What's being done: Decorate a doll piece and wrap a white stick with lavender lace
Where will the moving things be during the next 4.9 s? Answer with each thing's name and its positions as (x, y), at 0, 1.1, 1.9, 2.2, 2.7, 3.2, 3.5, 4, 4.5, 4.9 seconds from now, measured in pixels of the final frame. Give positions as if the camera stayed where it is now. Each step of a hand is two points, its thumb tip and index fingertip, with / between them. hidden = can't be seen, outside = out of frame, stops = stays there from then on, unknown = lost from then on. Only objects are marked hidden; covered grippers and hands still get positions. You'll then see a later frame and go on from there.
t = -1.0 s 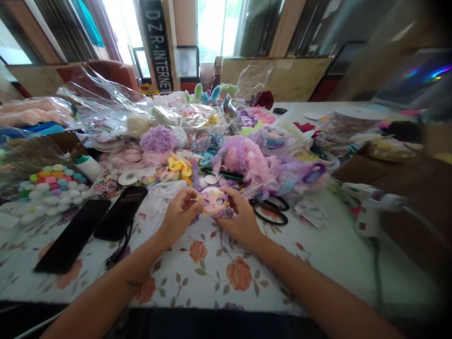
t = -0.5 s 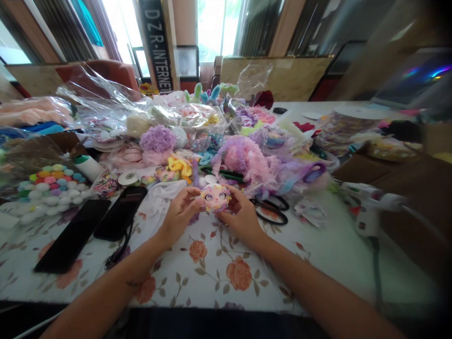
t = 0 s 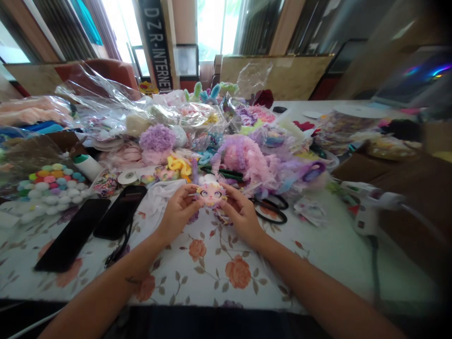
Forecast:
left hand: (206, 200)/(200, 189) (206, 204)/(202, 196) (205, 202)/(205, 200) (201, 198)/(200, 192) (202, 198)/(207, 184) (204, 199)/(206, 187) stops
right hand: (219, 201)/(218, 185) (214, 207)/(221, 182) (215, 210)/(220, 186) (215, 207)/(222, 185) (214, 209)/(220, 187) (214, 215)/(220, 192) (212, 217)/(219, 194) stops

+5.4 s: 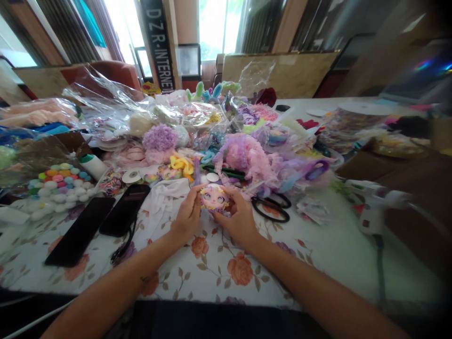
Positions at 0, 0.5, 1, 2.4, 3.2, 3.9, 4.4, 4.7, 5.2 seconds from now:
round doll face piece with pastel trim: (214, 198) (216, 194) (215, 195) (213, 202) (214, 201) (215, 207) (212, 202) (210, 203) (217, 196)
left hand: (202, 194)/(207, 186) (199, 189)/(203, 183) (206, 198)/(206, 184) (215, 218)/(211, 191) (214, 219)/(211, 185) (215, 218)/(214, 193) (211, 218)/(211, 187) (213, 216)/(212, 188) (208, 207)/(208, 184)
right hand: (214, 211)/(218, 189) (214, 207)/(221, 184) (216, 207)/(220, 183) (214, 219)/(212, 189) (215, 217)/(213, 187) (217, 222)/(212, 192) (216, 218)/(214, 186) (215, 215)/(213, 189) (217, 211)/(218, 184)

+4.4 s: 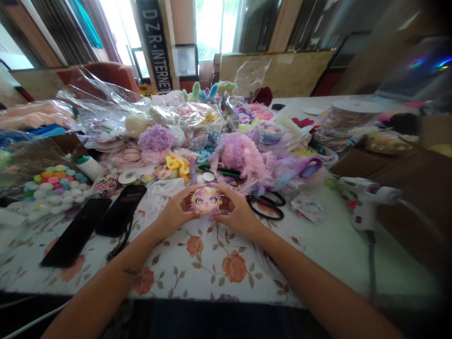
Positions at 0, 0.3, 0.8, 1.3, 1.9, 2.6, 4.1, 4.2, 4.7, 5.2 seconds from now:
round doll face piece with pastel trim: (206, 201) (205, 201) (211, 195) (211, 196) (212, 196) (209, 200) (199, 196) (197, 194) (192, 193) (196, 192)
left hand: (206, 216)/(206, 186) (207, 214)/(206, 186) (202, 205)/(202, 183) (200, 201)/(199, 198) (197, 196)/(197, 195) (204, 211)/(203, 191) (205, 208)/(199, 185) (203, 203)/(195, 181) (199, 199)/(190, 181) (197, 201)/(192, 181)
right hand: (210, 217)/(209, 185) (210, 214)/(208, 188) (212, 210)/(213, 183) (212, 211)/(213, 185) (211, 209)/(213, 184) (218, 209)/(212, 189) (211, 206)/(211, 184) (212, 206)/(212, 186) (199, 226)/(189, 227) (202, 219)/(193, 218)

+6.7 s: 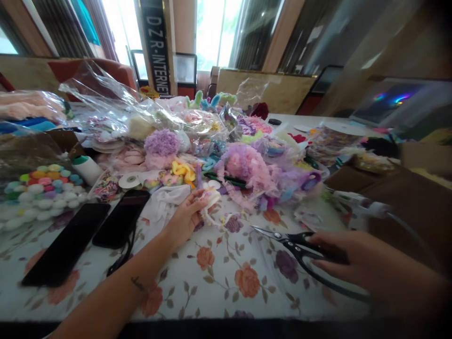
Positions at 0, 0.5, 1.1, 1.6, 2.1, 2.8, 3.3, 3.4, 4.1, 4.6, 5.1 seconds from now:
round doll face piece with pastel trim: (208, 200) (196, 191) (203, 188) (200, 189) (202, 189) (187, 181) (218, 197) (224, 199) (231, 201) (224, 198) (232, 201)
black-handled scissors: (300, 247) (237, 214) (240, 224) (239, 226) (239, 227) (250, 216) (270, 202) (263, 205) (264, 205) (256, 207) (252, 210)
left hand: (207, 200)/(207, 190) (198, 190)/(193, 184) (203, 196)/(201, 185) (202, 195)/(196, 180) (203, 197)/(195, 182) (178, 184)/(181, 179) (222, 203)/(212, 186) (231, 206)/(222, 188) (236, 212)/(223, 188) (230, 206)/(221, 190) (235, 209)/(227, 189)
right hand: (312, 258)/(310, 251) (243, 217)/(240, 229) (246, 225)/(240, 241) (248, 226)/(242, 243) (248, 228)/(240, 245) (241, 224)/(251, 231) (247, 206)/(255, 208) (241, 210)/(250, 211) (241, 211)/(250, 211) (238, 216)/(246, 215) (235, 219)/(244, 216)

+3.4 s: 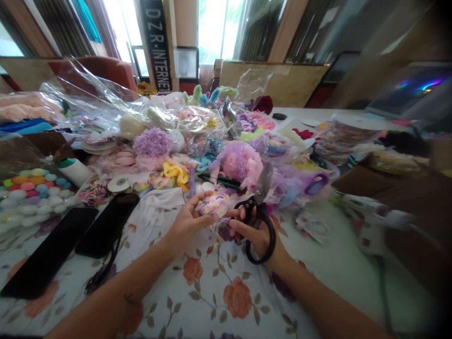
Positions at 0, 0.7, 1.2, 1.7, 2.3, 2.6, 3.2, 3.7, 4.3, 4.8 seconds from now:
round doll face piece with pastel trim: (213, 205) (221, 208) (213, 205) (222, 208) (223, 208) (223, 209) (205, 200) (198, 192) stops
black-handled scissors: (257, 213) (259, 214) (250, 215) (245, 219) (240, 225) (236, 229) (249, 220) (230, 242) stops
left hand: (220, 214)/(212, 193) (225, 221)/(214, 192) (219, 214)/(211, 195) (224, 218)/(219, 194) (226, 218)/(220, 193) (221, 216)/(221, 195) (201, 207)/(206, 189) (190, 198)/(193, 184) (192, 201)/(194, 185) (194, 202)/(194, 184)
right hand: (231, 219)/(243, 219) (230, 221)/(242, 220) (227, 226)/(237, 224) (222, 230)/(235, 225) (217, 236)/(230, 224) (216, 238)/(225, 226) (242, 222)/(238, 234) (233, 236)/(227, 268) (232, 238)/(228, 269) (231, 241)/(227, 269)

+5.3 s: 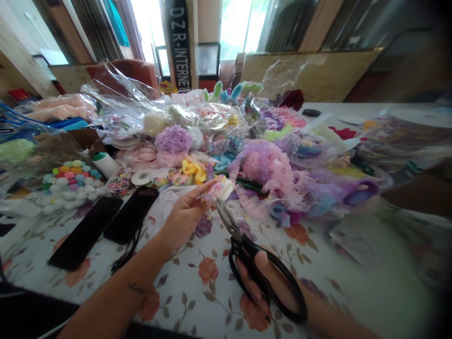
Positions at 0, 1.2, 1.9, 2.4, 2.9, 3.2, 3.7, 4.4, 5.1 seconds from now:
round doll face piece with pastel trim: (221, 188) (223, 191) (223, 191) (225, 193) (230, 197) (226, 194) (219, 190) (216, 193) (233, 202)
black-handled scissors: (247, 250) (247, 254) (247, 253) (248, 253) (249, 255) (248, 253) (247, 251) (241, 251) (234, 262)
left hand: (214, 199)/(214, 180) (215, 203)/(215, 182) (215, 203)/(215, 183) (215, 204)/(220, 184) (219, 208)/(224, 188) (216, 204)/(220, 184) (211, 195)/(214, 187) (221, 206)/(215, 182) (212, 198)/(229, 193)
right hand: (255, 253)/(246, 284) (251, 259)/(253, 293) (248, 262)/(259, 300) (251, 255)/(256, 294) (253, 260)/(263, 302) (250, 256)/(260, 296) (252, 254)/(262, 296) (246, 260)/(241, 245) (228, 260)/(234, 243)

